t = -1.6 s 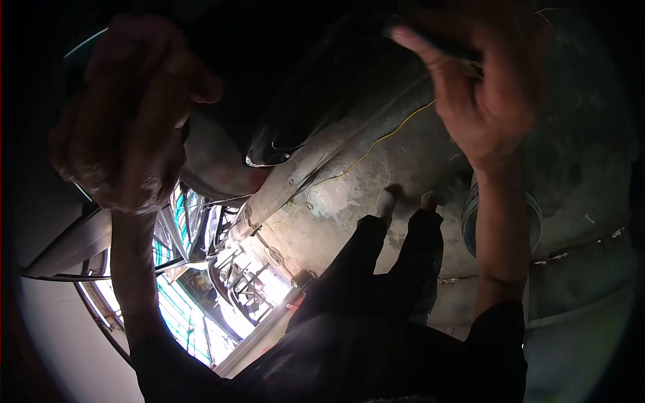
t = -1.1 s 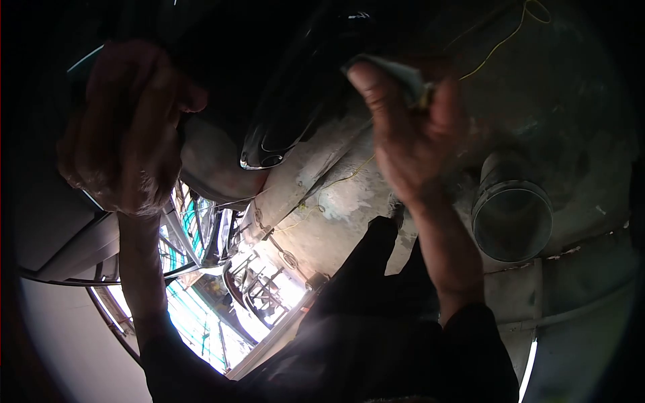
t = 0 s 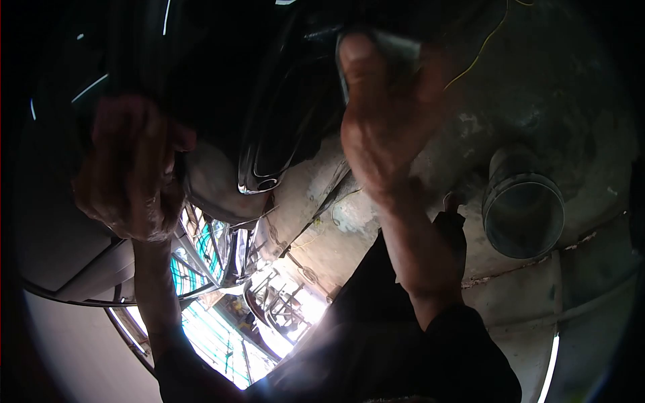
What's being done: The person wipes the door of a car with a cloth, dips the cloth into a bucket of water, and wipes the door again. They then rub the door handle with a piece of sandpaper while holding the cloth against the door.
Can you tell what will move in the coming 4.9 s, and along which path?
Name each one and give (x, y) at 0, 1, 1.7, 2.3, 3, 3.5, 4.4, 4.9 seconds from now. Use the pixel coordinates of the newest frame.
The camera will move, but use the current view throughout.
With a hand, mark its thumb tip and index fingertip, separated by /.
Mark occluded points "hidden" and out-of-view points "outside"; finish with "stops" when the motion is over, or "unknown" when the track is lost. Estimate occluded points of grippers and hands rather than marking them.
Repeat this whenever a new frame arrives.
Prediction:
pink cloth: (129, 119) (135, 109) (127, 123) (126, 120) (130, 120) (141, 124) (111, 202) (119, 199)
folded gray sandpaper: (388, 55) (371, 84) (372, 45) (383, 50) (369, 53) (371, 55) (304, 171) (300, 144)
left hand: (170, 148)/(158, 116) (165, 142)/(147, 102) (167, 149)/(150, 121) (182, 136)/(174, 125) (184, 138)/(175, 126) (196, 143)/(189, 137) (178, 167)/(166, 165) (176, 187)/(162, 179)
right hand: (352, 42)/(371, 36) (354, 69)/(384, 39) (354, 59)/(380, 9) (360, 28)/(367, 13) (326, 34)/(352, 38) (320, 38)/(345, 37) (273, 156)/(295, 157) (269, 131)/(284, 131)

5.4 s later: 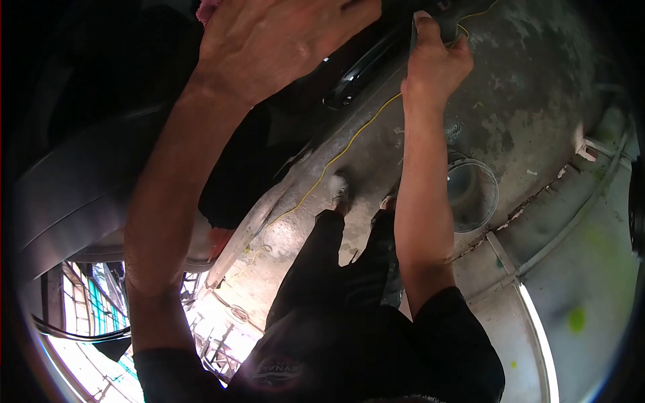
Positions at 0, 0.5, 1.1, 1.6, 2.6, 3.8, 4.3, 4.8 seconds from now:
pink cloth: (207, 10) outside outside outside outside outside outside outside
folded gray sandpaper: (439, 28) (447, 28) (467, 35) (458, 29) (414, 45) (418, 73) (418, 80) (435, 63)
left hand: (355, 15)/outside (357, 4)/outside (336, 15)/(386, 2) (330, 12)/(378, 1) (370, 14)/(389, 0) (372, 16)/(392, 13) (370, 9)/(398, 7) (376, 9)/(399, 4)
right hand: (419, 16)/(426, 20) (427, 12)/(436, 18) (456, 29)/(463, 26) (449, 27)/(449, 14) (414, 52)/(407, 29) (402, 59)/(405, 70) (413, 57)/(417, 60) (436, 45)/(432, 51)

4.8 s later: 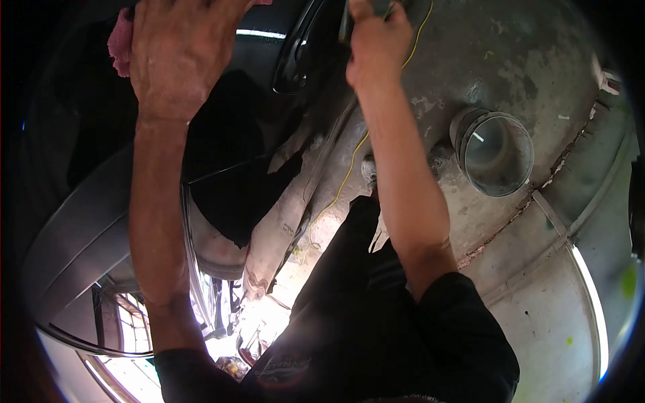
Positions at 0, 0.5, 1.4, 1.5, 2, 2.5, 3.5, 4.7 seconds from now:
pink cloth: (122, 42) (122, 36) (120, 47) (120, 49) (120, 46) (122, 43) outside (121, 44)
folded gray sandpaper: (369, 10) (358, 27) (337, 45) (365, 6) (365, 6) (362, 15) (347, 48) (322, 57)
right hand: outside (338, 15)/(346, 21) (313, 34)/(328, 42) outside outside outside (329, 35)/(335, 42) (302, 51)/(317, 49)

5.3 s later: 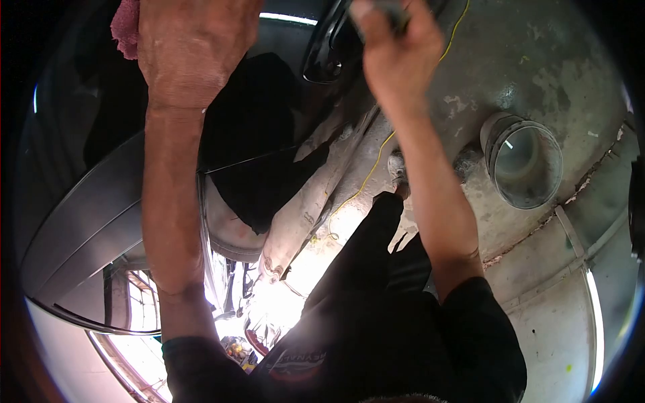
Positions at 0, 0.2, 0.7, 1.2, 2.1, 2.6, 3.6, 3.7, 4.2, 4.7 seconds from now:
pink cloth: (126, 28) (129, 22) outside outside outside outside outside outside outside outside
folded gray sandpaper: (385, 16) (382, 31) outside (395, 43) outside outside outside outside outside outside
right hand: (358, 6)/(375, 5) (359, 20)/(371, 29) outside (381, 22)/(379, 40) outside outside outside outside outside outside

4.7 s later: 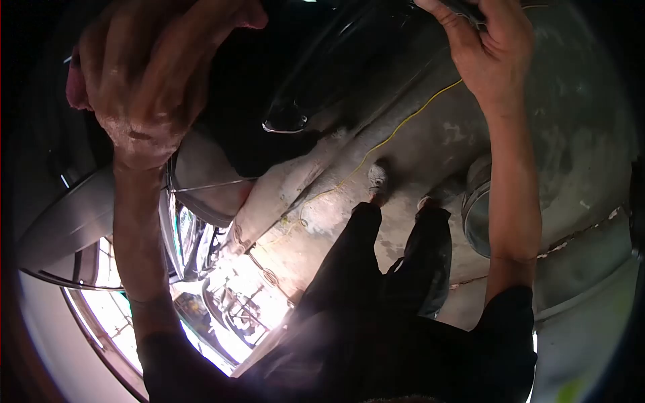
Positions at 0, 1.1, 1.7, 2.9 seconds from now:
pink cloth: (161, 30) (278, 186) (330, 239) (318, 238)
folded gray sandpaper: (459, 10) (443, 31) (400, 40) (311, 119)
left hand: (220, 22)/outside (323, 215)/(328, 199) (331, 235)/(330, 234) (317, 233)/(321, 233)
right hand: outside (416, 2)/(433, 5) (378, 9)/(388, 12) (295, 95)/(304, 96)

